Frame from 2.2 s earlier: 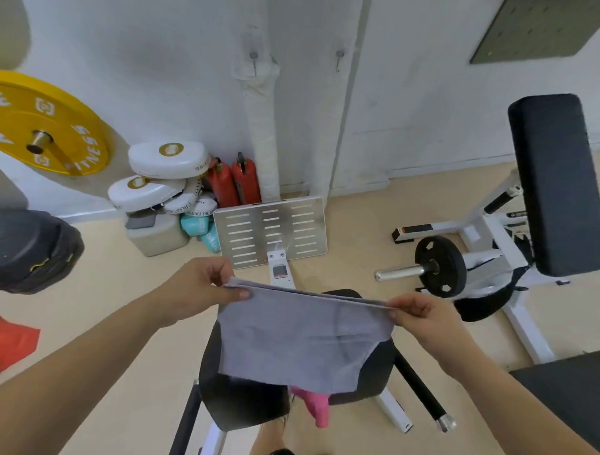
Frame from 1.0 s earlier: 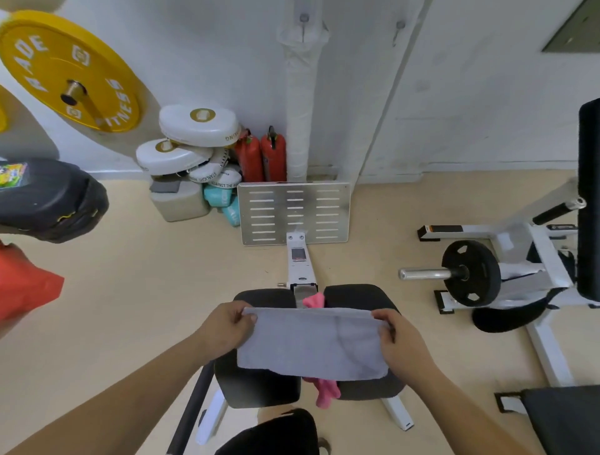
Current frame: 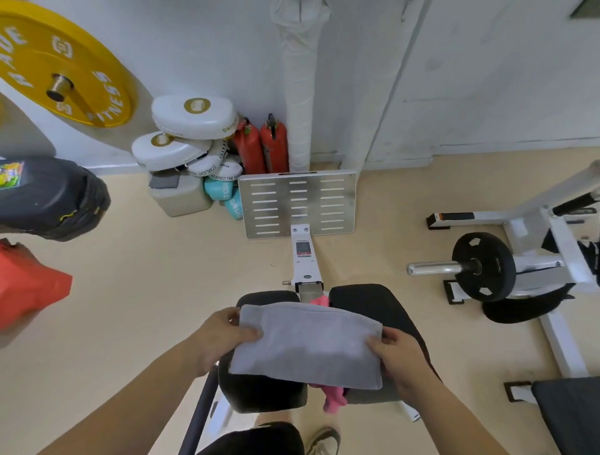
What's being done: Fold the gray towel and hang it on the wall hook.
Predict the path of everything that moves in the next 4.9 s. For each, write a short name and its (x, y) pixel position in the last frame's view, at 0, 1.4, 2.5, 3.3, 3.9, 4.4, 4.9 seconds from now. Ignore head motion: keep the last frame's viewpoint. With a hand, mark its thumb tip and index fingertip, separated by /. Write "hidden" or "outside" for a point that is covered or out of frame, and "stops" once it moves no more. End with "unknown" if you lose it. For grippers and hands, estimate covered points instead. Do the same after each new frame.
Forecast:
gray towel: (307, 344) (266, 352) outside outside outside outside outside
left hand: (261, 339)/(255, 326) (261, 344)/(251, 338) outside/(301, 451) outside/(26, 321) outside outside outside
right hand: (368, 340)/(371, 336) (268, 381)/(278, 341) outside/(318, 419) (103, 383)/(140, 344) (67, 50)/(74, 29) outside outside

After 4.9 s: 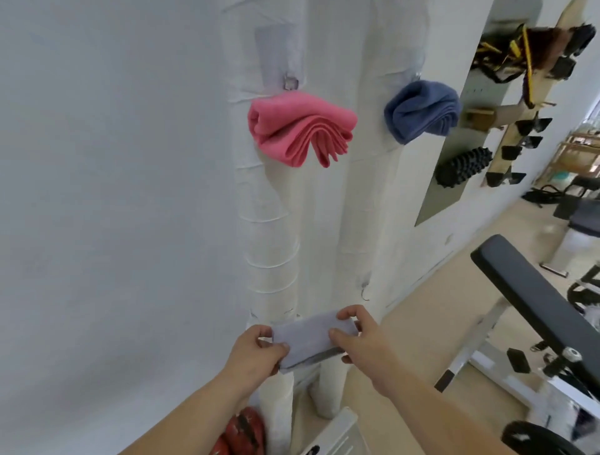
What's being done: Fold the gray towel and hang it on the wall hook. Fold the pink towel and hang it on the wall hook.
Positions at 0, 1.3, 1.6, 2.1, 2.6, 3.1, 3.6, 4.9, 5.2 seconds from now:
gray towel: (312, 340) (290, 361) (296, 357) (301, 346) (294, 350) stops
left hand: (285, 350)/(278, 341) (282, 353)/(289, 347) (274, 357)/(282, 341) (307, 361)/(313, 357) outside unknown
right hand: (334, 335)/(338, 323) (302, 348)/(297, 348) (311, 338)/(304, 332) (346, 364)/(339, 355) outside unknown

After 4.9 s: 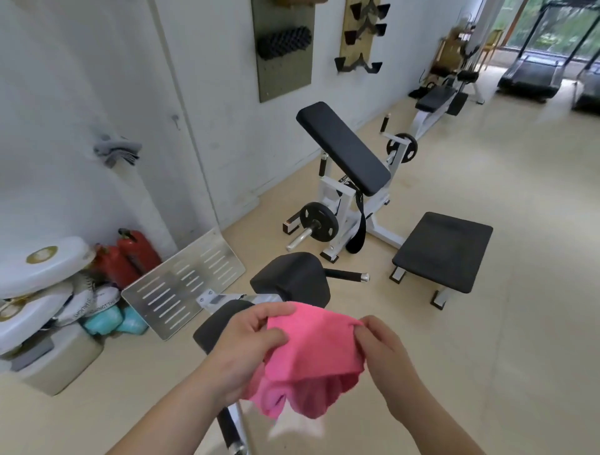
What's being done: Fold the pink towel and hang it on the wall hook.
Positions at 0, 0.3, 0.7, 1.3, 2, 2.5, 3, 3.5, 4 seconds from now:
pink towel: (309, 356) (312, 363) (301, 377) (365, 291) (278, 202) (278, 229) (295, 318) (262, 300) (258, 307)
left hand: (287, 339)/(296, 314) (248, 346)/(255, 324) (268, 313)/(250, 343) (324, 236)/(341, 242) (209, 148)/(219, 154) (217, 221)/(229, 226) (246, 324)/(256, 333) (206, 280)/(212, 289) (218, 303)/(217, 320)
right hand: (357, 332)/(354, 347) (340, 316)/(334, 327) (303, 374)/(308, 329) (413, 289)/(414, 291) (316, 136)/(316, 134) (317, 204)/(313, 201) (338, 276)/(341, 286) (284, 253)/(286, 258) (277, 269)/(277, 266)

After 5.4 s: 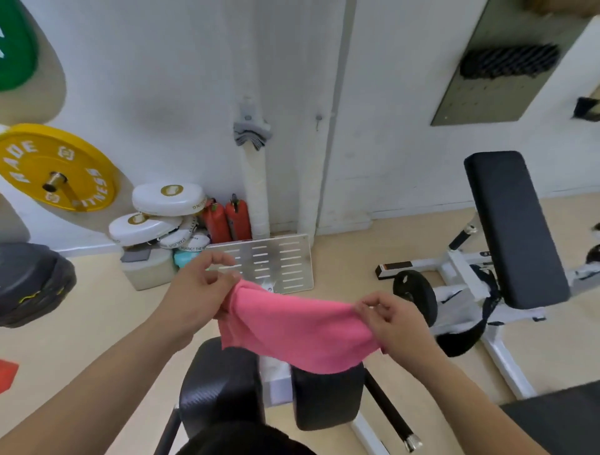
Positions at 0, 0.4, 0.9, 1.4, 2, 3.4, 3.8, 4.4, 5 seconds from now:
pink towel: (300, 328) (314, 312) (262, 290) (227, 397) (237, 380) (214, 370) (219, 375) (216, 369) (234, 375)
left hand: (235, 271)/(237, 268) (244, 282)/(249, 256) (194, 303)/(179, 297) outside (168, 376)/(171, 379) (239, 366)/(236, 365) (195, 370)/(189, 364) (203, 370)/(196, 364) (236, 374)/(218, 363)
right hand: (353, 306)/(355, 311) (378, 299)/(382, 303) (341, 288)/(323, 282) (305, 405)/(295, 416) (292, 349)/(286, 352) (251, 373)/(242, 355) (242, 381)/(242, 370) (224, 389)/(218, 380) (256, 385)/(242, 370)

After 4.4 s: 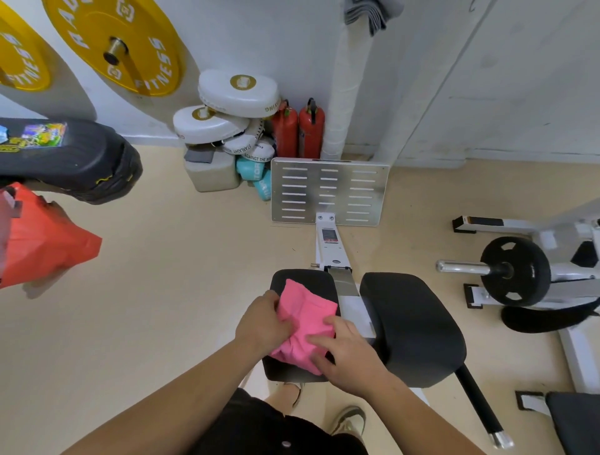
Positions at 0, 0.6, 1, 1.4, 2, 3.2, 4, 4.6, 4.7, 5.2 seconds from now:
pink towel: (305, 324) (321, 332) (358, 374) outside (224, 401) outside outside outside outside (475, 7)
left hand: (290, 321)/(282, 313) (324, 333)/(304, 314) (343, 378)/(353, 361) outside (173, 387)/(190, 361) outside outside outside outside (467, 6)/(476, 1)
right hand: (314, 351)/(305, 334) (352, 357)/(334, 334) (372, 391)/(390, 336) outside (262, 432)/(303, 385) outside outside outside outside (486, 9)/(479, 9)

